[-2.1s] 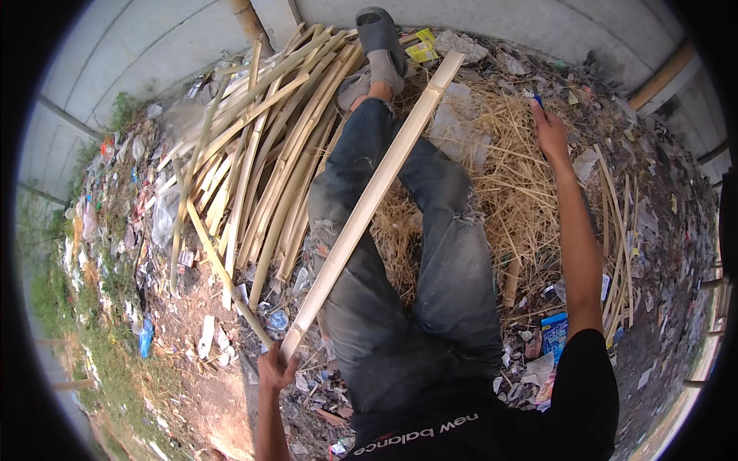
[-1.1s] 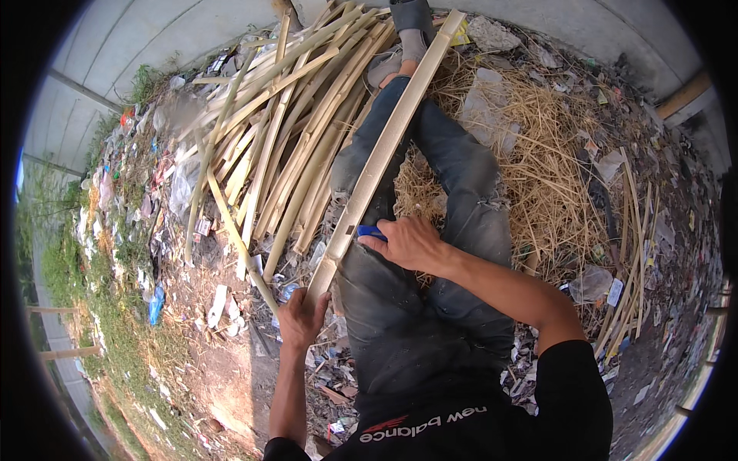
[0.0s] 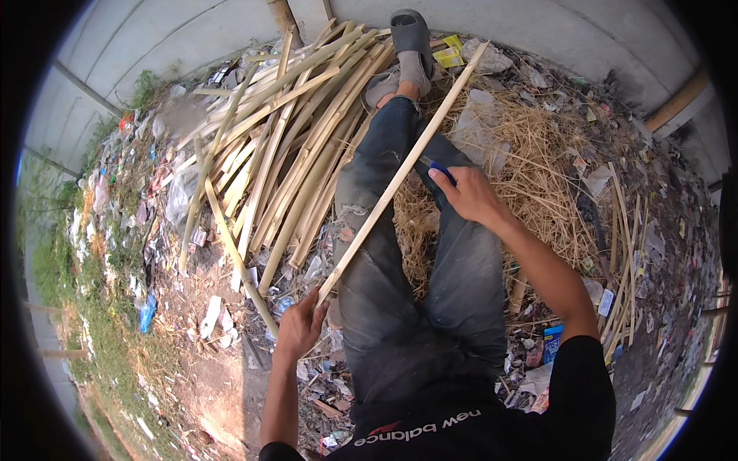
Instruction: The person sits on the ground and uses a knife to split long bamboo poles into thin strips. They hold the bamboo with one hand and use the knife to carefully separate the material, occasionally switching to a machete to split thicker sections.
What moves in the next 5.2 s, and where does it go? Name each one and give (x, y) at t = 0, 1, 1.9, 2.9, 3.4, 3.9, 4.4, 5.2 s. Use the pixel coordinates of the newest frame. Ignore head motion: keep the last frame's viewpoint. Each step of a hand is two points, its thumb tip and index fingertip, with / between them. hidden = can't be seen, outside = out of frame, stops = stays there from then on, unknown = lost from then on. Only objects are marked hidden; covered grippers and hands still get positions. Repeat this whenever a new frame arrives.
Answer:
long flat bamboo strip: (404, 171) (395, 162) (394, 176) (384, 176) (378, 180) (372, 185) (379, 180) (404, 149)
blue-handled knife: (439, 169) (380, 211) (432, 149) (453, 144) (463, 142) (435, 131) (497, 80) (428, 191)
left hand: (326, 306)/(318, 292) (328, 285)/(324, 287) (318, 313)/(316, 304) (290, 331)/(291, 325) (290, 328)/(289, 325) (284, 331)/(283, 325) (272, 324)/(271, 315) (347, 284)/(328, 290)
right hand: (434, 171)/(453, 189) (387, 202)/(409, 211) (414, 159)/(438, 177) (500, 98)/(507, 123) (457, 145)/(473, 159) (427, 143)/(445, 156) (497, 81)/(505, 106) (420, 194)/(437, 203)

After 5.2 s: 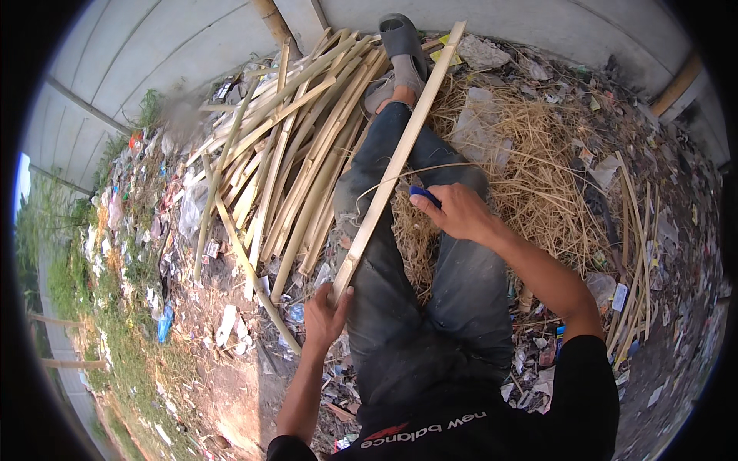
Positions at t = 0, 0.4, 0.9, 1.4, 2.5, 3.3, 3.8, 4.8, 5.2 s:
long flat bamboo strip: (401, 154) (398, 159) (404, 196) (383, 207) (368, 197) (374, 187) (376, 188) (391, 183) (394, 181)
blue-handled knife: (424, 195) (376, 250) (489, 101) (564, 92) (415, 174) (481, 104) (416, 207) (482, 178) (424, 151)
left hand: (351, 290)/(334, 296) (353, 290)/(335, 298) (323, 330)/(316, 327) (299, 355)/(290, 358) (284, 340)/(278, 346) (282, 334)/(278, 340) (289, 336)/(283, 341) (312, 320)/(308, 331) (311, 316)/(305, 329)
right hand: (416, 199)/(435, 206) (375, 258)/(399, 252) (481, 100)/(497, 122) (564, 89)/(566, 115) (417, 174)/(438, 178) (465, 107)/(475, 127) (419, 219)/(422, 213) (479, 180)/(477, 181) (416, 159)/(429, 171)

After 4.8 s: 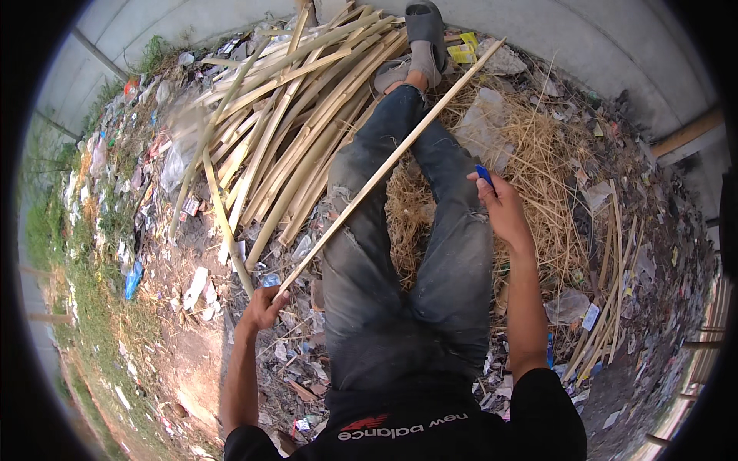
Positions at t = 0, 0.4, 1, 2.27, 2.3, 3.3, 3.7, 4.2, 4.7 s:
long flat bamboo strip: (389, 164) (393, 162) (394, 158) (406, 141) stops
blue-handled knife: (484, 175) (431, 137) (415, 145) (393, 170) (393, 168) (415, 161) (415, 159) (371, 219) hidden
left hand: (287, 293)/(280, 304) (287, 288)/(278, 302) (304, 277)/(293, 298) (338, 243)/(321, 270) (338, 243)/(321, 269) (345, 249)/(320, 270) stops
right hand: (482, 176)/(479, 177) (423, 144)/(432, 158) (409, 152)/(420, 171) (380, 183)/(390, 200) (380, 182)/(389, 200) (406, 165)/(420, 184) (406, 164)/(419, 189) (365, 214)/(380, 229) (361, 234)/(391, 252)

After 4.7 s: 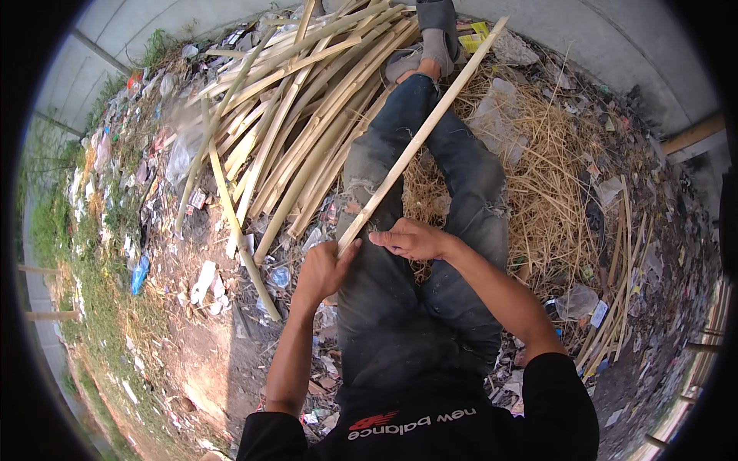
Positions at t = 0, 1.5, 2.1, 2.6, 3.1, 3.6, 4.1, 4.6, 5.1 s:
blue-handled knife: hidden (383, 211) (434, 153) (397, 204) (389, 212) (401, 228) (383, 213) (443, 145) (419, 165)
right hand: (374, 229)/(405, 247) (371, 213)/(396, 232) (423, 161)/(435, 177) (397, 192)/(409, 205) (377, 213)/(397, 230) (381, 211)/(411, 234) (375, 217)/(401, 241) (433, 147)/(442, 165) (408, 173)/(423, 189)

